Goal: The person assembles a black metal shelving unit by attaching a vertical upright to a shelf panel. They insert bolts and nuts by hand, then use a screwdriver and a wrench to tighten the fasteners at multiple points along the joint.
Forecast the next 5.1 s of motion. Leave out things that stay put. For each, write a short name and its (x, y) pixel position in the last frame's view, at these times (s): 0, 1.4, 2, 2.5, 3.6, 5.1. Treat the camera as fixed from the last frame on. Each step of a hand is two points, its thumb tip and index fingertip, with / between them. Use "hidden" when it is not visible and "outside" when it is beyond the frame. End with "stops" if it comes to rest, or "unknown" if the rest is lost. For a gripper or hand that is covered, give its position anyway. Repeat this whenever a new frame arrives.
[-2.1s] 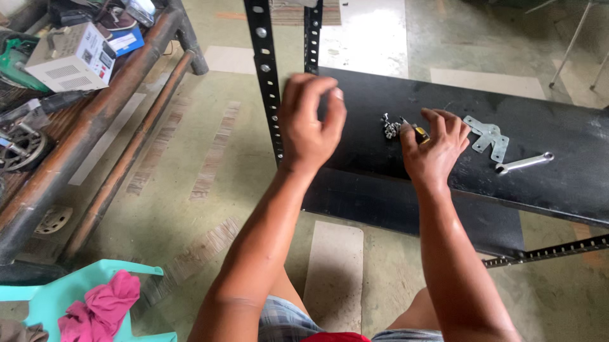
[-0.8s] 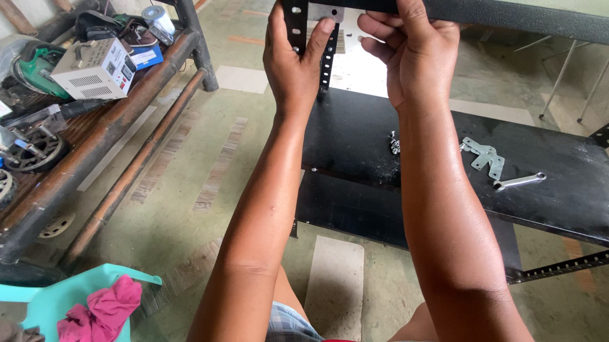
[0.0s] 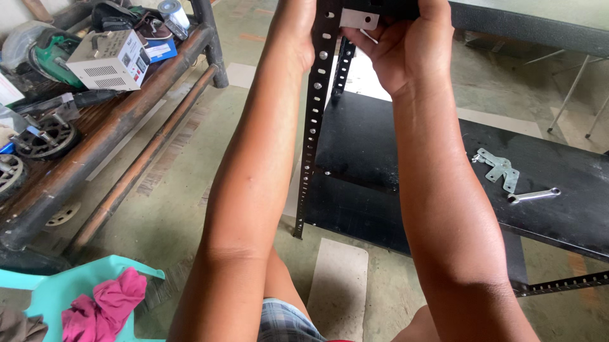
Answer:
black metal shelf panel: (514, 17) (503, 15) (498, 27) (482, 16) (482, 16) (529, 3)
left hand: outside outside outside/(323, 11) (511, 92)/(526, 66) outside outside
right hand: outside outside (402, 8)/(378, 11) (570, 109)/(565, 97) outside outside

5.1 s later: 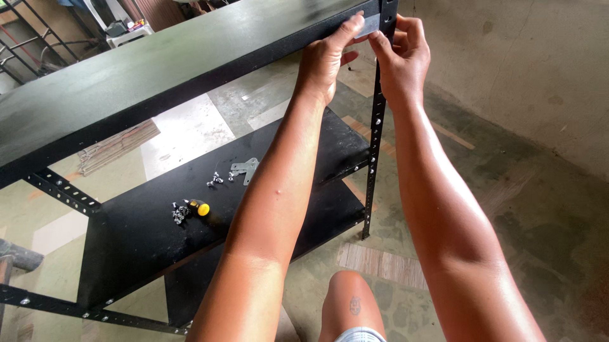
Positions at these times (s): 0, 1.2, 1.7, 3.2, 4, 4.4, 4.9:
black metal shelf panel: (181, 71) (175, 72) (178, 74) (180, 69) (142, 110) (123, 130) (119, 130)
silver corner bracket: (368, 26) (368, 25) (361, 30) (366, 35) hidden hidden (332, 101)
left hand: (355, 25)/(362, 17) (353, 21)/(358, 16) (330, 14)/(330, 17) (337, 36)/(344, 30) unknown
right hand: (374, 33)/(388, 22) (373, 32)/(379, 22) (369, 36)/(378, 22) (370, 38)/(383, 22) (328, 130)/(324, 128) (267, 177)/(262, 172) (240, 184)/(236, 178)

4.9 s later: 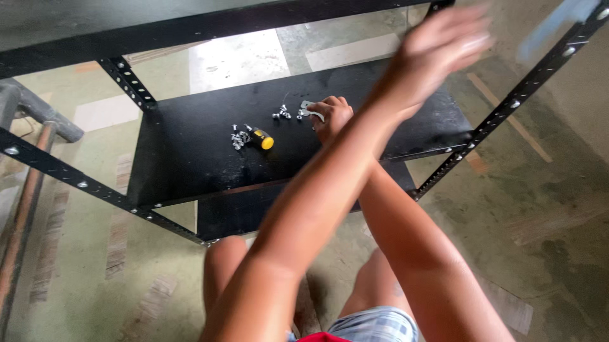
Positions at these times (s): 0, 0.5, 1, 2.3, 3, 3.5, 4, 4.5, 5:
silver corner bracket: (557, 24) (557, 24) (557, 24) (557, 24) outside outside hidden hidden hidden
small silver bolt: hidden hidden hidden (564, 77) outside outside outside outside outside
left hand: (463, 43)/(469, 16) (302, 105)/(301, 107) (301, 111)/(302, 117) (554, 67)/(555, 68) (586, 43)/(587, 42) outside outside outside outside
right hand: (311, 117)/(309, 110) (307, 114)/(308, 114) (322, 101)/(327, 102) (567, 95)/(577, 80) outside outside outside outside outside

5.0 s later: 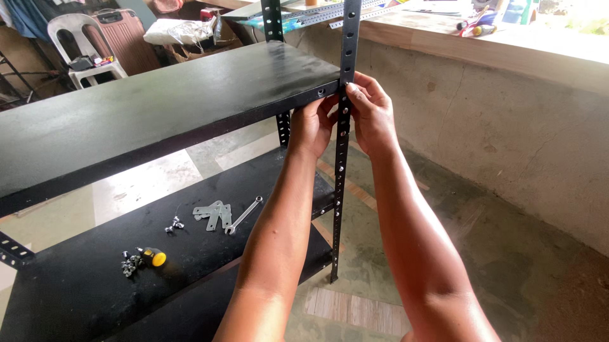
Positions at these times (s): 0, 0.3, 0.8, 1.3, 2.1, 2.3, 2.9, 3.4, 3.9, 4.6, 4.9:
left hand: (324, 87)/(332, 82) (322, 89)/(330, 83) (320, 90)/(329, 84) (325, 76)/(330, 80) (325, 77)/(332, 83) (326, 76)/(333, 80) (323, 73)/(333, 78) (324, 75)/(336, 79) stops

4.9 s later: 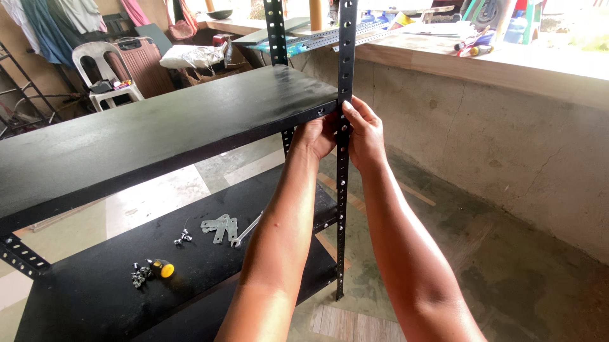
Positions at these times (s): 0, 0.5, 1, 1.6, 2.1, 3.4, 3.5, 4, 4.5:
left hand: (328, 98)/(339, 100) (328, 98)/(338, 102) (331, 100)/(341, 103) (330, 98)/(340, 102) (326, 96)/(340, 102) (330, 97)/(339, 102) (331, 97)/(339, 103) (325, 109)/(338, 110) (258, 205)/(263, 199)
right hand: (348, 104)/(343, 94) (347, 106)/(342, 96) (348, 105)/(343, 95) (348, 105)/(343, 94) (350, 104)/(344, 94) (349, 105)/(343, 96) (349, 105)/(343, 96) (349, 105)/(346, 95) (264, 196)/(264, 193)

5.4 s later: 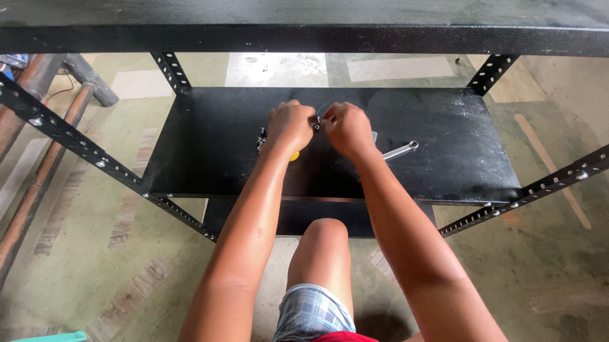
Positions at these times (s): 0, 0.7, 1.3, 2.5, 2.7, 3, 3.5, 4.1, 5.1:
small silver bolt: (320, 120) (408, 98) outside outside outside outside hidden hidden hidden
left hand: (305, 122)/(313, 122) (373, 99)/(374, 99) outside outside outside outside outside outside outside
right hand: (325, 122)/(326, 118) (413, 95)/(413, 98) outside outside outside outside outside outside outside

